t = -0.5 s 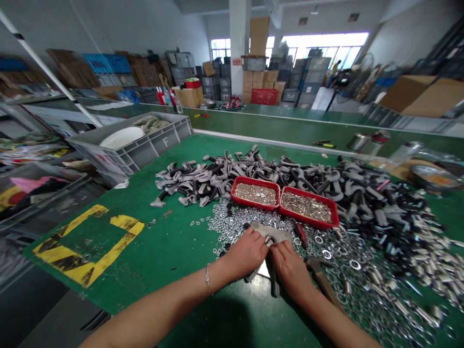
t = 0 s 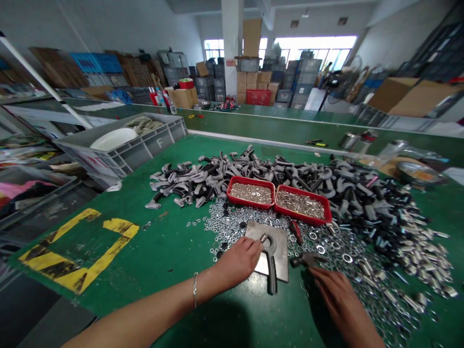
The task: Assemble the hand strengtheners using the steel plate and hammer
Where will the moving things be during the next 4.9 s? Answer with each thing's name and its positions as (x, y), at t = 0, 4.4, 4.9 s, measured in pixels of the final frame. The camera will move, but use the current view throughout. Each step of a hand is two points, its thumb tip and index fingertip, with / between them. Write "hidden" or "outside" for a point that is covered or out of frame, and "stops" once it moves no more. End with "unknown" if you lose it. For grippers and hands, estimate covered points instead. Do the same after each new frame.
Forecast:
wooden-handled claw hammer: (319, 277) (308, 274) (285, 245)
left hand: (258, 255)/(264, 248) (271, 240)/(269, 235) (258, 248)/(258, 246)
right hand: (318, 285)/(308, 271) (314, 293)/(305, 292) (296, 255)/(297, 268)

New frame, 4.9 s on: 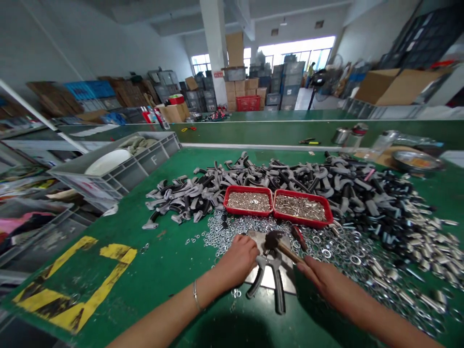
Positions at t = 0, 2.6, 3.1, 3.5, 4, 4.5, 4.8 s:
wooden-handled claw hammer: (289, 253) (317, 288) stops
grey and black hand strengthener: (268, 271) (150, 280) stops
grey and black hand strengthener: hidden (215, 276) (224, 281) (231, 285) (242, 291) (259, 291) (264, 293)
small steel coil spring: hidden hidden hidden hidden (307, 282) (281, 293) (282, 289)
left hand: (261, 261)/(260, 258) (234, 286)/(229, 274) unknown

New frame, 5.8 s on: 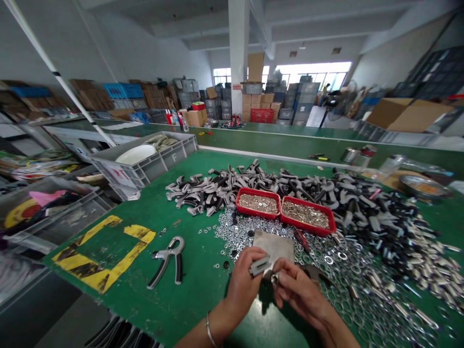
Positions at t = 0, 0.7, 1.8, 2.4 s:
grey and black hand strengthener: (260, 267) (255, 273) (273, 321) (265, 272)
small steel coil spring: (275, 278) (272, 277) (279, 303) (262, 259)
left hand: (261, 263)/(265, 259) (268, 282)/(266, 280) (283, 326)/(282, 319) (271, 265)/(271, 273)
right hand: (278, 273)/(275, 273) (276, 271)/(272, 275) (284, 286)/(281, 290) (298, 288)/(293, 284)

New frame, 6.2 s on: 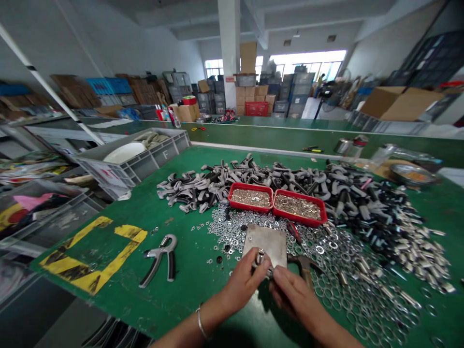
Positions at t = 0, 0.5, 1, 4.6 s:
grey and black hand strengthener: (265, 268) (266, 267) (268, 268) (262, 245)
small steel coil spring: (260, 257) (261, 256) (259, 252) (270, 239)
left hand: (267, 261)/(268, 265) (267, 258)/(270, 260) (264, 256)/(266, 256) (261, 231)/(258, 235)
right hand: (275, 271)/(270, 292) (273, 273)/(272, 284) (272, 276)/(273, 283) (316, 276)/(310, 279)

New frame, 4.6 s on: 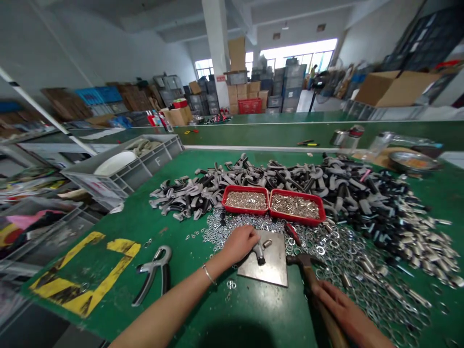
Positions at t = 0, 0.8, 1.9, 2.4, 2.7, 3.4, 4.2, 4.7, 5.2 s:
wooden-handled claw hammer: (314, 286) (296, 238) hidden (301, 271) stops
grey and black hand strengthener: (259, 250) (259, 251) hidden hidden hidden (263, 293) (273, 305) (259, 258) (259, 258)
grey and black handle piece: hidden hidden hidden (287, 174) (259, 187) (242, 319) (242, 275) (242, 259) (242, 259)
small steel coil spring: (267, 244) (267, 243) hidden hidden hidden (267, 273) (282, 303) (267, 246) (267, 246)
left hand: (257, 236)/(255, 240) (268, 265)/(256, 226) (273, 190)/(276, 187) (288, 179)/(289, 183) (270, 188)/(267, 180) (254, 276)/(264, 289) (273, 322)/(269, 292) (276, 223)/(269, 220) unknown
right hand: (317, 283)/(311, 285) (296, 254)/(289, 241) unknown

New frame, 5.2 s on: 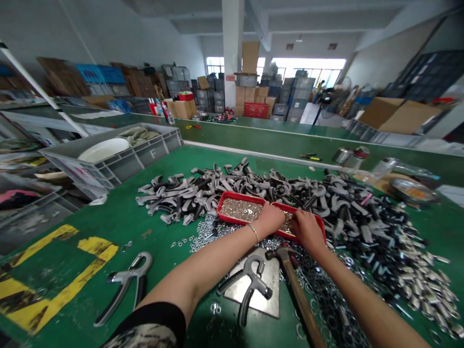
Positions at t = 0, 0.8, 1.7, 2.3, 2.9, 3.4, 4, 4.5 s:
wooden-handled claw hammer: (297, 292) (297, 292) (292, 269) (287, 289) (311, 318) stops
grey and black handle piece: (232, 280) (232, 280) hidden hidden (239, 309) (264, 307) stops
small steel coil spring: (260, 268) (260, 268) (260, 267) (254, 265) (248, 264) (249, 263) (249, 263) hidden
small red-handled tool: (291, 257) (291, 257) (291, 257) (291, 257) (285, 250) (278, 252) hidden hidden
right hand: (295, 220)/(292, 220) (267, 256)/(268, 260) (290, 278)/(292, 279) (290, 301)/(292, 314) (289, 256)/(293, 257) (270, 253)/(273, 257) (257, 217)/(259, 220) (254, 213)/(254, 214)

